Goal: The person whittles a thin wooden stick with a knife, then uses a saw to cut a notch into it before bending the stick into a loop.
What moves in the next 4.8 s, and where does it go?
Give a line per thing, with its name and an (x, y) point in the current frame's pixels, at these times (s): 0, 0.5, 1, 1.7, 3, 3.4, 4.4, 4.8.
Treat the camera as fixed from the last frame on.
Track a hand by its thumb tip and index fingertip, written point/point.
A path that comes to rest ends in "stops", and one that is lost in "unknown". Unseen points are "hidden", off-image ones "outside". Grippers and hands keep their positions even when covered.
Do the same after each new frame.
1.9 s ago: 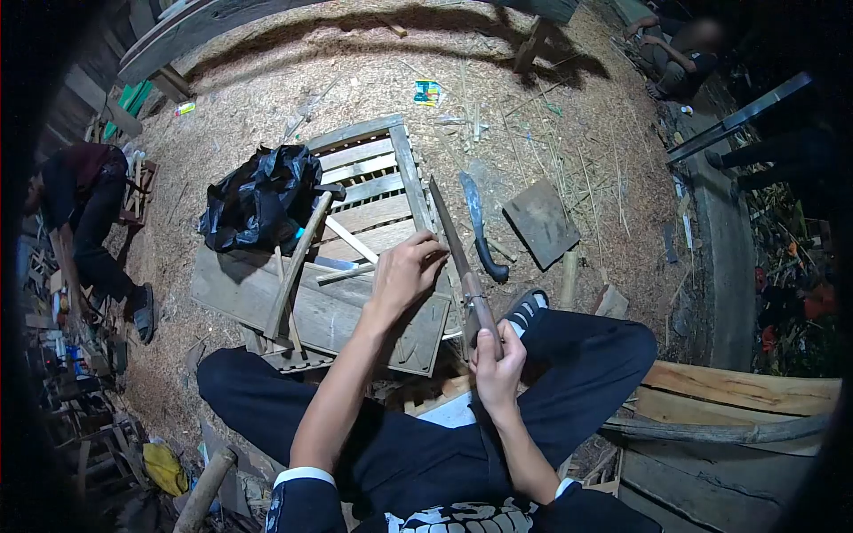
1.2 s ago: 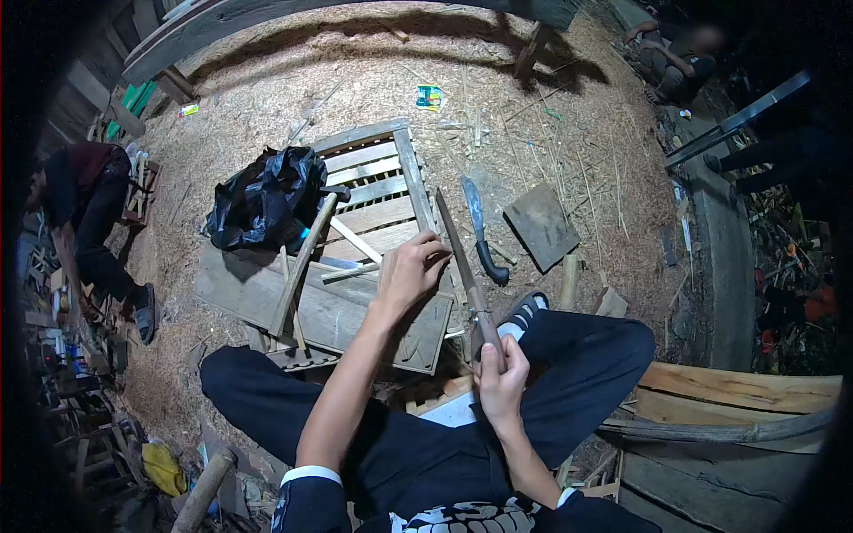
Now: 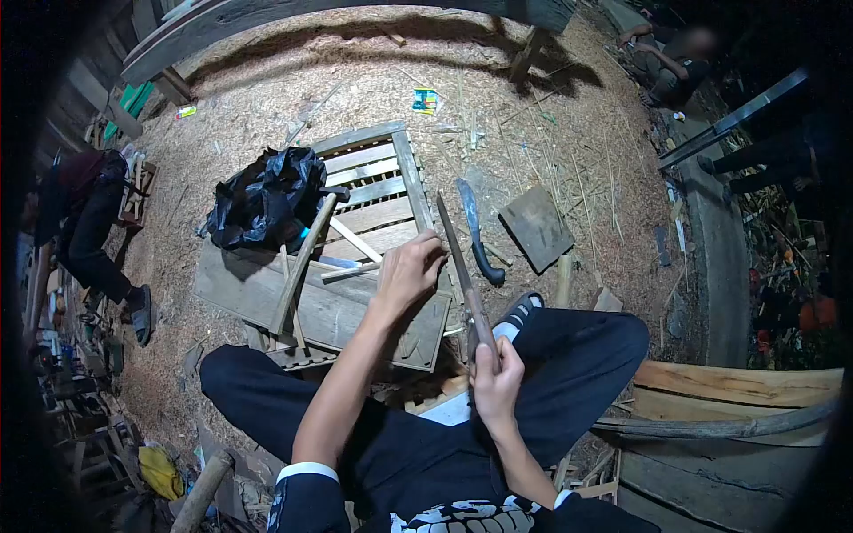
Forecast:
hand saw with brown handle: (465, 280) (463, 277) (461, 267) (465, 286) (468, 291) (457, 261) (462, 278) (466, 294)
right hand: (481, 338)/(487, 362) (477, 334)/(482, 355) (474, 319)/(480, 340) (477, 346)/(484, 366) (483, 343)/(484, 363) (472, 319)/(471, 334) (477, 328)/(478, 349) (484, 343)/(484, 364)

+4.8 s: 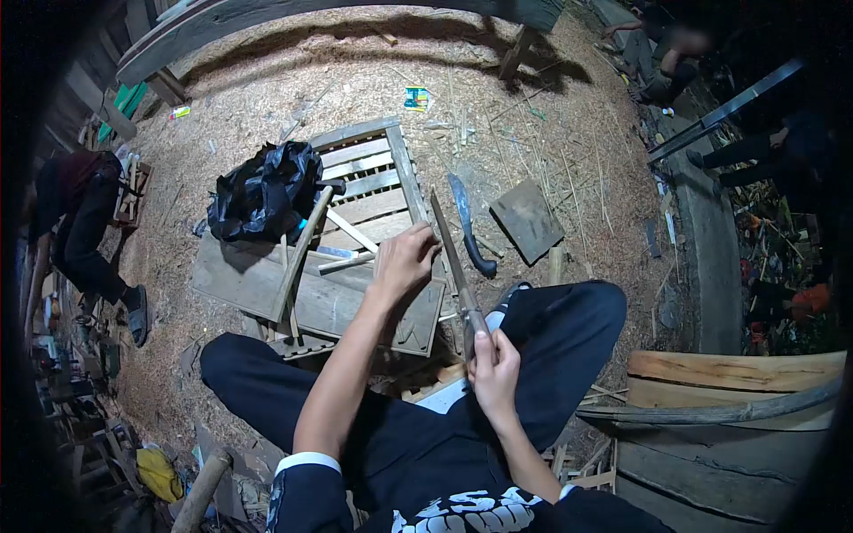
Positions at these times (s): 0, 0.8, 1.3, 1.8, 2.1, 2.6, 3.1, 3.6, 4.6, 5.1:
hand saw with brown handle: (460, 278) (456, 266) (457, 262) (460, 271) (456, 267) (455, 257) (460, 272) (461, 282) (455, 262) (462, 275)
right hand: (478, 325)/(479, 346) (473, 307)/(476, 332) (471, 302)/(475, 281) (472, 307)/(475, 288) (469, 313)/(476, 294) (468, 302)/(471, 284) (474, 316)/(477, 299) (478, 322)/(481, 302) (469, 298)/(474, 279) (478, 318)/(480, 302)

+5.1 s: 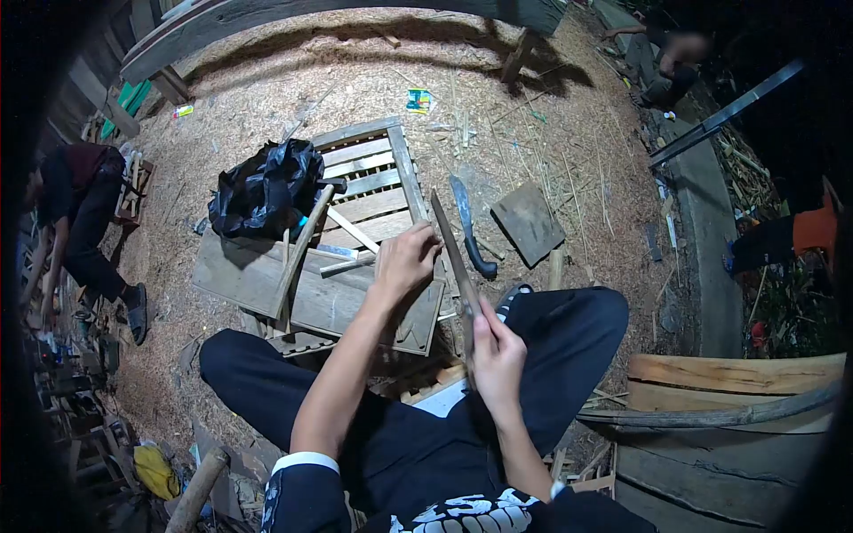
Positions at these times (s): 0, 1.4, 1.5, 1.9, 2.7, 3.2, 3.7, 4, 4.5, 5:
right hand: (478, 317)/(479, 301) (470, 292)/(475, 276) (474, 302)/(478, 286) (482, 319)/(484, 300) (486, 321)/(486, 303) (474, 304)/(478, 285) (474, 294)/(475, 278) (467, 282)/(471, 265) (472, 303)/(476, 287) (480, 322)/(483, 305)

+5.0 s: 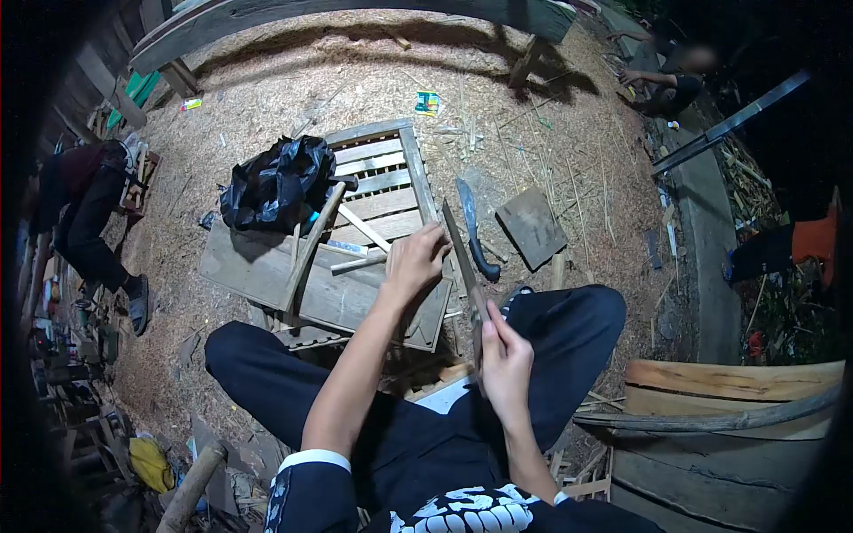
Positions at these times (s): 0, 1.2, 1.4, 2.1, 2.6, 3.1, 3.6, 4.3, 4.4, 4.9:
hand saw with brown handle: (471, 281) (463, 259) (470, 283) (464, 266) (468, 279) (469, 269) (375, 275) (370, 222) (375, 213) (375, 199)
thin wooden stick: (391, 256) (390, 256) (390, 256) (391, 258) (390, 258) (383, 247) (276, 269) (240, 266) stops
left hand: (447, 242)/(440, 237) (448, 245)/(441, 241) (448, 243)/(441, 238) (447, 244)/(441, 237) (446, 242)/(438, 237) (445, 224)/(441, 219) (330, 229)/(326, 221) (278, 239)/(272, 228) (274, 240)/(268, 231) (282, 246)/(275, 235)
right hand: (487, 320)/(490, 303) (477, 290)/(482, 276) (484, 316)/(487, 297) (478, 296)/(480, 282) (483, 314)/(485, 296) (488, 335)/(493, 311) (403, 341)/(404, 311) (374, 276)/(378, 245) (378, 264)/(380, 237) (382, 242)/(370, 215)

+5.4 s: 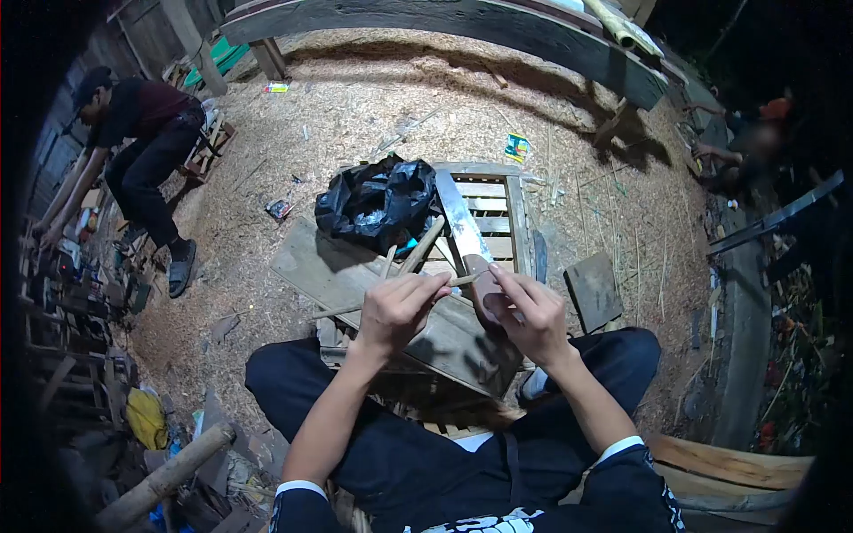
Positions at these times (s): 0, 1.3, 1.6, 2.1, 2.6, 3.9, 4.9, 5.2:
hand saw with brown handle: (468, 244) (477, 249) (477, 249) (477, 249) (477, 249) (558, 309) (557, 321) (555, 320)
thin wooden stick: (393, 297) (408, 319) (410, 325) (414, 323) (416, 312) (480, 292) stops
left hand: (444, 289)/(446, 273) (468, 334)/(465, 322) (467, 345)/(463, 334) (470, 350)/(466, 337) (475, 316)/(474, 304) (529, 299)/(535, 286) (537, 295)/(534, 290) (538, 296)/(532, 290)
right hand: (489, 297)/(490, 260) (488, 343)/(481, 323) (485, 357)/(479, 339) (485, 361)/(481, 344) (492, 319)/(494, 302) (568, 360)/(560, 380) (562, 371)/(569, 349) (564, 366)/(569, 348)

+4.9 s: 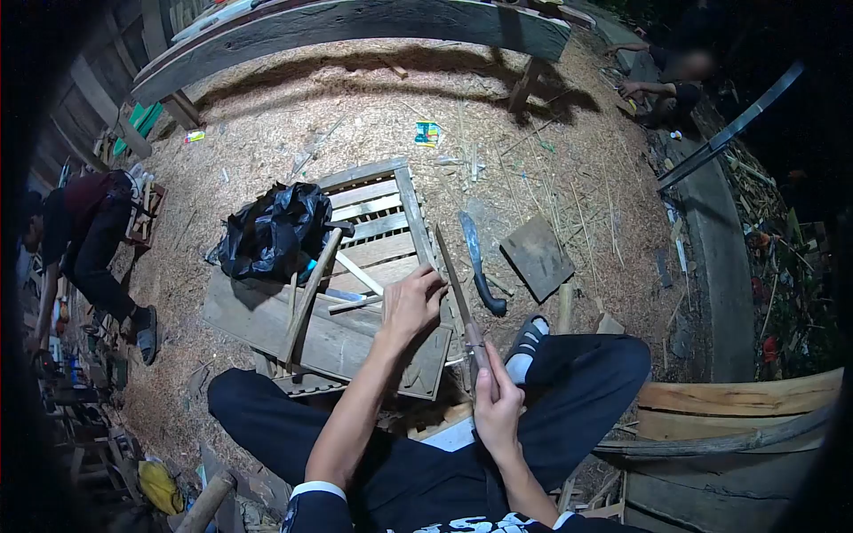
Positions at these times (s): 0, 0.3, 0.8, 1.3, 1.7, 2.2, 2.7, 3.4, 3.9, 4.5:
hand saw with brown handle: (464, 309) (463, 307) (468, 321) (473, 334) (475, 333) (464, 297) (457, 293) (456, 293) (465, 310) (465, 325)
right hand: (479, 361)/(486, 335) (482, 354)/(487, 333) (485, 368)/(492, 347) (493, 375)/(498, 352) (498, 379)/(504, 355) (482, 334)/(485, 314) (474, 332)/(478, 313) (467, 331)/(472, 312) (484, 349)/(489, 331) (482, 370)/(489, 347)

